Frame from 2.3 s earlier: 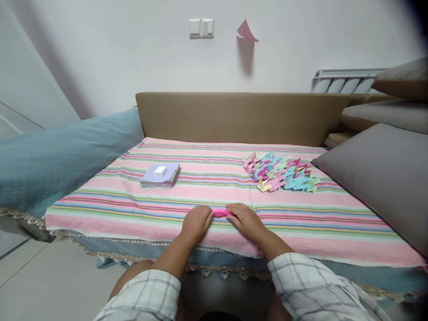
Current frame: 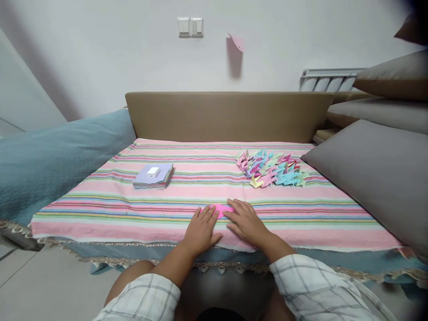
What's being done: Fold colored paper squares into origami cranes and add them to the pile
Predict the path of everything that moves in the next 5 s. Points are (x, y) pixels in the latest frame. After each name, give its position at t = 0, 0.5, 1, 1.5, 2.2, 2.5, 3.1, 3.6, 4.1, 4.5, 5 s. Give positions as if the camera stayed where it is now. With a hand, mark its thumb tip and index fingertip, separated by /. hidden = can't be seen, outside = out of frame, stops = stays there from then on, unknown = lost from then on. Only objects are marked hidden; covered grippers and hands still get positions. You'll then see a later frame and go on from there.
bright pink origami paper: (221, 210) (222, 211) (216, 211) (218, 213) (212, 212) (212, 211) (212, 212) (216, 211) stops
left hand: (222, 235)/(220, 212) (221, 235)/(220, 212) (220, 233)/(219, 212) (219, 232)/(219, 212) (208, 236)/(207, 208) (212, 241)/(218, 218) (206, 236)/(199, 214) (217, 219)/(216, 218) (214, 214)/(212, 217) (214, 214)/(211, 216) (212, 214)/(216, 214)
right hand: (229, 223)/(224, 212) (235, 220)/(234, 212) (216, 226)/(213, 207) (219, 222)/(215, 211) (220, 221)/(215, 211) (222, 221)/(215, 213) (221, 221)/(215, 214) (220, 219)/(217, 215) (221, 214)/(221, 216) (221, 214)/(222, 214) (226, 213)/(224, 212)

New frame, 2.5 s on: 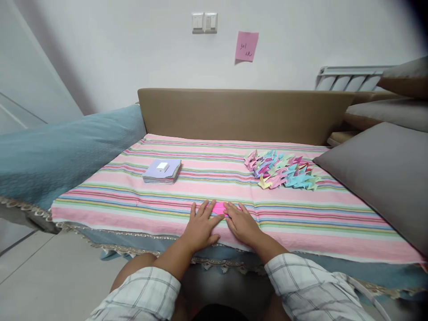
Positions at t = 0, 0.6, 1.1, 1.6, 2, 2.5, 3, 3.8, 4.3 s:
left hand: (217, 238)/(224, 216) (211, 233)/(206, 210) (224, 216)/(222, 216) (220, 212)/(218, 215) (220, 211)/(217, 213) (218, 211)/(222, 211) (217, 211)/(225, 211) (213, 216)/(221, 214) (217, 218)/(224, 212)
right hand: (228, 218)/(222, 210) (227, 219)/(222, 212) (226, 217)/(223, 213) (227, 212)/(227, 214) (227, 212)/(229, 213) (232, 211)/(230, 210) (240, 213)/(229, 212) (233, 214)/(225, 212) (230, 212)/(228, 214)

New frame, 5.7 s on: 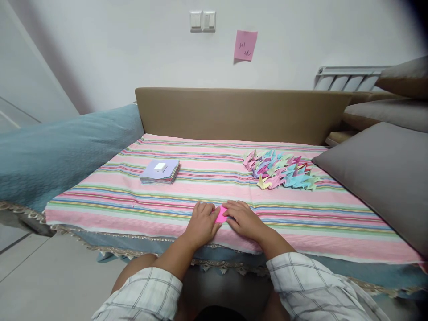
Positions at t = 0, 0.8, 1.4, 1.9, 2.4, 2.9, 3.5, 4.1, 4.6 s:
left hand: (221, 224)/(223, 210) (219, 220)/(216, 222) (217, 216)/(215, 221) (216, 216)/(215, 218) (216, 217)/(221, 218) (216, 220)/(223, 220) (215, 216)/(218, 216) (215, 217)/(217, 215) (218, 218)/(220, 218)
right hand: (228, 220)/(222, 216) (226, 218)/(226, 218) (227, 215)/(227, 218) (223, 215)/(227, 216) (227, 214)/(225, 212) (222, 208)/(220, 209) (221, 211)/(221, 213) (222, 217)/(220, 216) (222, 218)/(222, 219)

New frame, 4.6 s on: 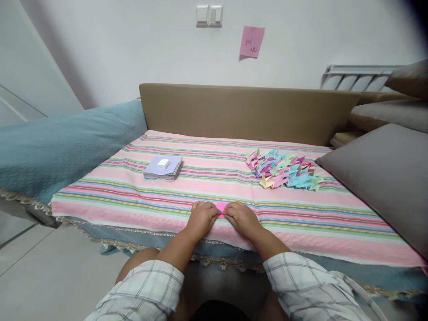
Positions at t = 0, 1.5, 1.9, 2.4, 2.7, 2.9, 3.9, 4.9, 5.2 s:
left hand: (219, 215)/(221, 215) (216, 227)/(222, 218) (215, 228)/(221, 218) (209, 229)/(220, 215) (202, 225)/(207, 214) (207, 217)/(209, 210) (215, 211)/(219, 207) (221, 227)/(226, 216) (221, 228)/(226, 212)
right hand: (224, 215)/(223, 216) (236, 220)/(229, 213) (234, 219)/(233, 214) (220, 228)/(218, 212) (222, 226)/(218, 212) (222, 224)/(218, 212) (228, 207)/(224, 205) (231, 213)/(224, 211) (234, 219)/(226, 211)

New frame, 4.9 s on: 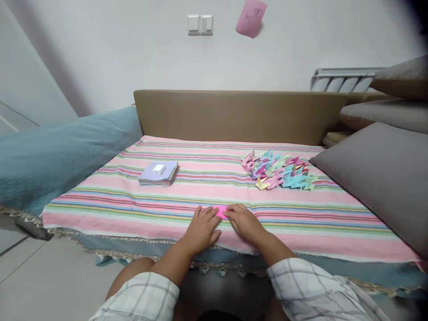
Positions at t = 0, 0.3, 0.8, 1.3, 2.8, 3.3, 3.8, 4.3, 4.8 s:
left hand: (219, 232)/(223, 220) (219, 232)/(224, 216) (219, 232)/(224, 217) (220, 220)/(220, 207) (217, 209)/(218, 210) (221, 221)/(221, 216) (220, 213)/(218, 217) (220, 215)/(219, 207) (219, 215)/(222, 214)
right hand: (228, 217)/(221, 215) (231, 222)/(223, 215) (241, 215)/(236, 215) (233, 214)/(228, 211) (229, 210)/(227, 211) (227, 220)/(226, 217) (228, 214)/(227, 218) (228, 214)/(226, 207) (226, 216)/(223, 214)

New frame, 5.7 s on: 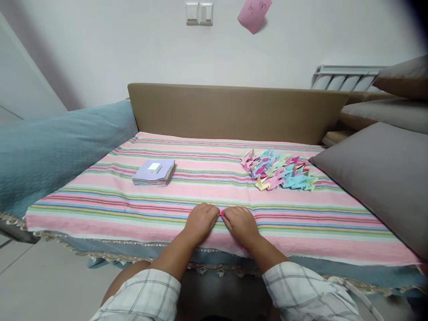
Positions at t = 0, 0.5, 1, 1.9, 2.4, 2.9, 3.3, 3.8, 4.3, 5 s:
left hand: (219, 215)/(218, 213) (221, 209)/(215, 207) (215, 209)/(217, 210) (218, 220)/(218, 222) (218, 221)/(220, 222) (219, 223)/(218, 223) (218, 219)/(216, 220) (215, 217)/(213, 219) (216, 217)/(218, 218) (217, 222)/(218, 221)
right hand: (223, 216)/(224, 217) (224, 208)/(224, 208) (224, 213)/(226, 205) (224, 220)/(222, 219) (224, 217)/(223, 219) (225, 221)/(222, 221) (222, 218)/(222, 219) (224, 216)/(224, 218) (222, 216)/(222, 219) (227, 226)/(220, 220)

